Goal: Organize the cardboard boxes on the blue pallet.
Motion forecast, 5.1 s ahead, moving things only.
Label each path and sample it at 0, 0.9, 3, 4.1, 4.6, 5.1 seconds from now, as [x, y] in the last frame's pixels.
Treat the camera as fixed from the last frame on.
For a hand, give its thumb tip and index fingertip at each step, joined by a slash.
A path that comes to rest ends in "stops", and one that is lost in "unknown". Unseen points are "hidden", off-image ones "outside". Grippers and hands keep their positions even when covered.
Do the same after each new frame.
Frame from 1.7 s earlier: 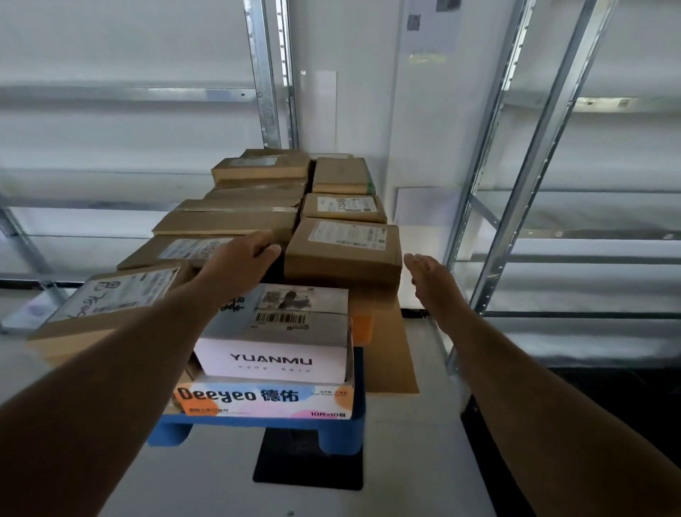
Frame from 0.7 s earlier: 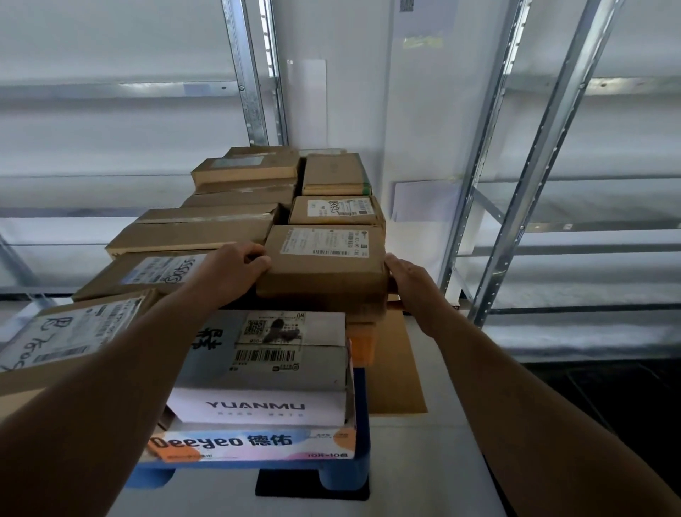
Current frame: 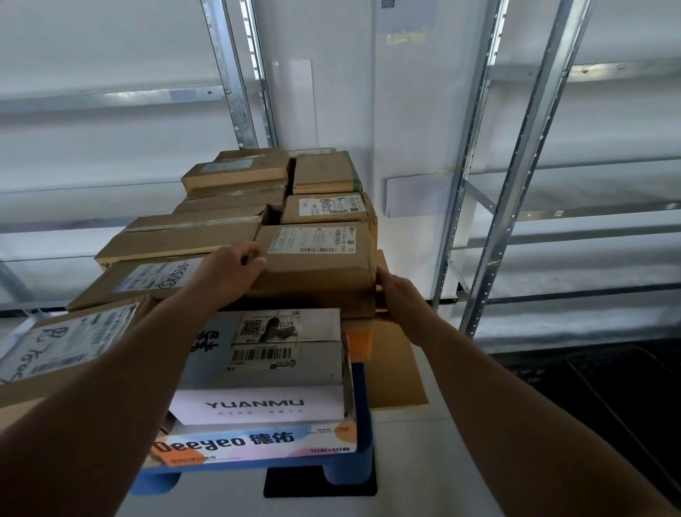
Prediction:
left hand: [264, 256]/[259, 240] [191, 256]/[191, 235] [70, 464]/[83, 435] outside [156, 248]/[162, 223] [264, 257]/[261, 249]
right hand: [376, 265]/[360, 279] [375, 291]/[364, 312] [352, 391]/[341, 410] [362, 344]/[369, 335] [365, 287]/[370, 298] [367, 254]/[359, 264]

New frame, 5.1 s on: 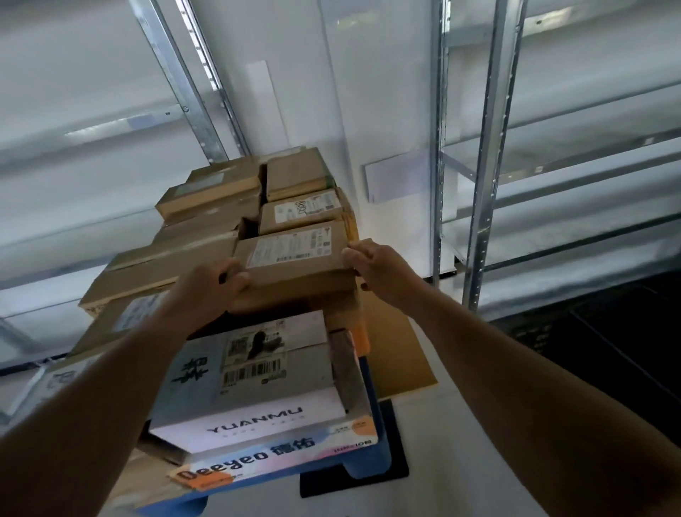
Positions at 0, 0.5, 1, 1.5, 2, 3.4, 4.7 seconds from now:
brown box with printed white label and recycling mark: [294, 265] [290, 271] [284, 271] [279, 273] [274, 276] stops
small box with yellow tape and scribbled label: [304, 211] [304, 211] [304, 211] [304, 211] [304, 211] [289, 220] [280, 225]
left hand: [246, 273]/[243, 265] [242, 278]/[233, 259] [253, 269]/[236, 254] [246, 274]/[232, 258] [241, 226]/[227, 211] [272, 221]/[244, 219] [281, 180]/[260, 170]
right hand: [346, 251]/[340, 263] [354, 261]/[351, 278] [344, 275]/[348, 296] [340, 279]/[343, 298] [364, 239]/[366, 249] [334, 230]/[333, 250] [354, 188]/[347, 194]

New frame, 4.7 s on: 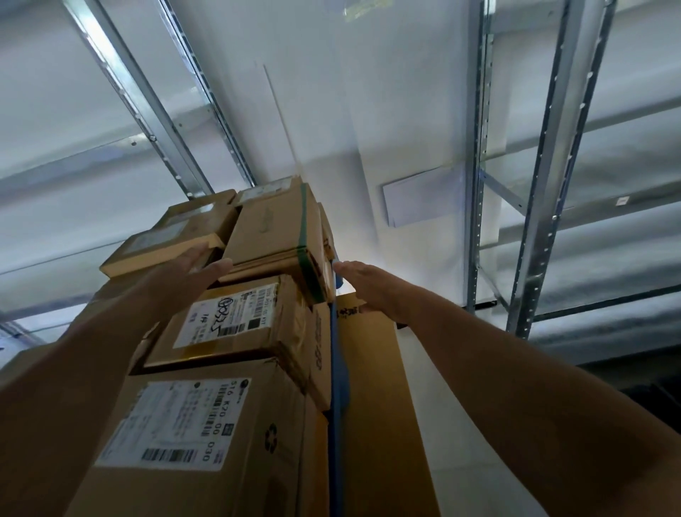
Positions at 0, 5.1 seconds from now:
left hand: [227, 260]/[206, 239] [262, 197]/[253, 193]
right hand: [336, 269]/[331, 268] [323, 224]/[327, 236]

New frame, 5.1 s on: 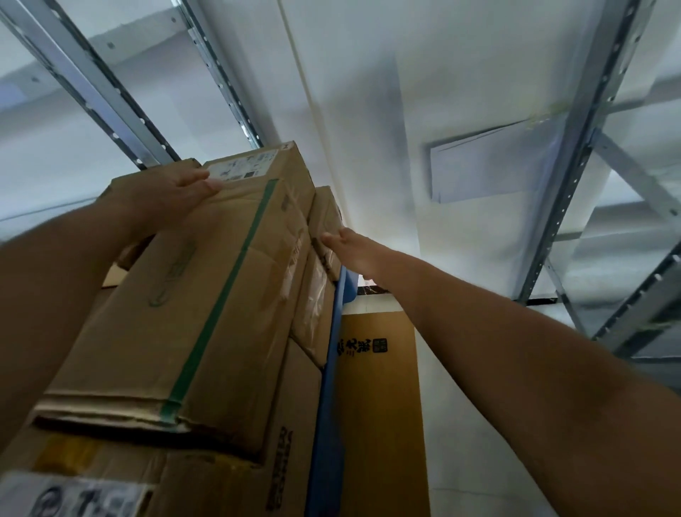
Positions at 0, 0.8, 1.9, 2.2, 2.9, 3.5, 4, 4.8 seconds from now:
left hand: [226, 183]/[219, 169] outside unknown
right hand: [324, 235]/[332, 246] [153, 433]/[193, 384] unknown

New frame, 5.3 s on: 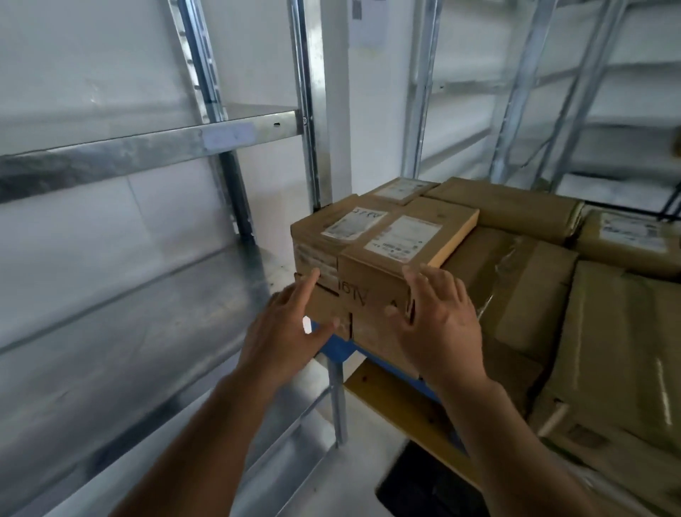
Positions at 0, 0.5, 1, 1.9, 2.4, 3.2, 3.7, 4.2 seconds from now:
long taped brown box with QR code: [623, 362] [623, 362] [623, 362] [623, 362] [623, 362] [623, 362] [623, 362] [647, 366]
left hand: [342, 311]/[316, 259] [357, 277]/[366, 228] [365, 269]/[374, 226] [301, 223]/[308, 213] [351, 238]/[343, 193] [428, 301]/[450, 268] [565, 421]/[577, 317] [577, 406]/[579, 325]
right hand: [391, 307]/[407, 269] [401, 298]/[435, 251] [410, 291]/[431, 247] [401, 283]/[422, 239] [450, 315]/[484, 263] [497, 340]/[516, 296] outside outside

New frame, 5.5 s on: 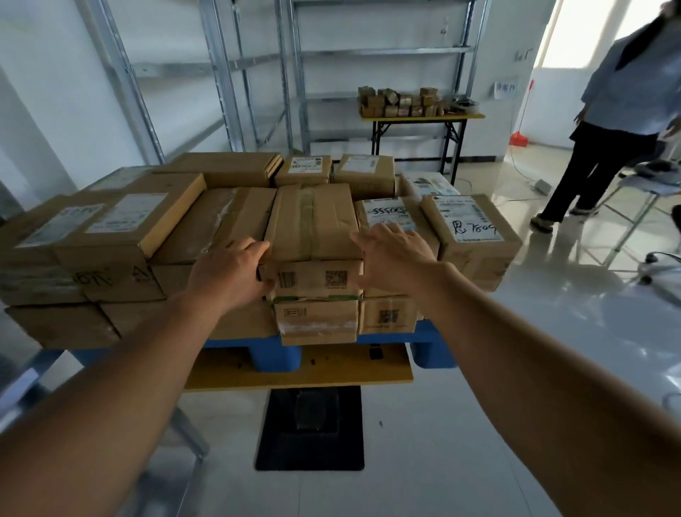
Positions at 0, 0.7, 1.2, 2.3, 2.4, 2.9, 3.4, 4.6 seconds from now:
long taped brown box with QR code: [313, 236] [296, 238] stops
flat brown box wrapped in clear tape: [449, 305] [449, 305] [449, 305] [454, 304] [453, 306] [457, 303] [458, 309] [479, 305]
left hand: [282, 278]/[269, 232] [374, 266]/[370, 228] [449, 269]/[427, 241] [476, 313]/[436, 292] [478, 313]/[438, 292] [493, 305]/[449, 280] [499, 310]/[449, 289] [443, 296]/[401, 278]
right hand: [350, 277]/[351, 228] [477, 261]/[469, 209] [531, 223]/[516, 226] [470, 253]/[454, 265] [468, 252]/[452, 267] [474, 255]/[455, 270] [472, 260]/[453, 275] [517, 204]/[508, 219]

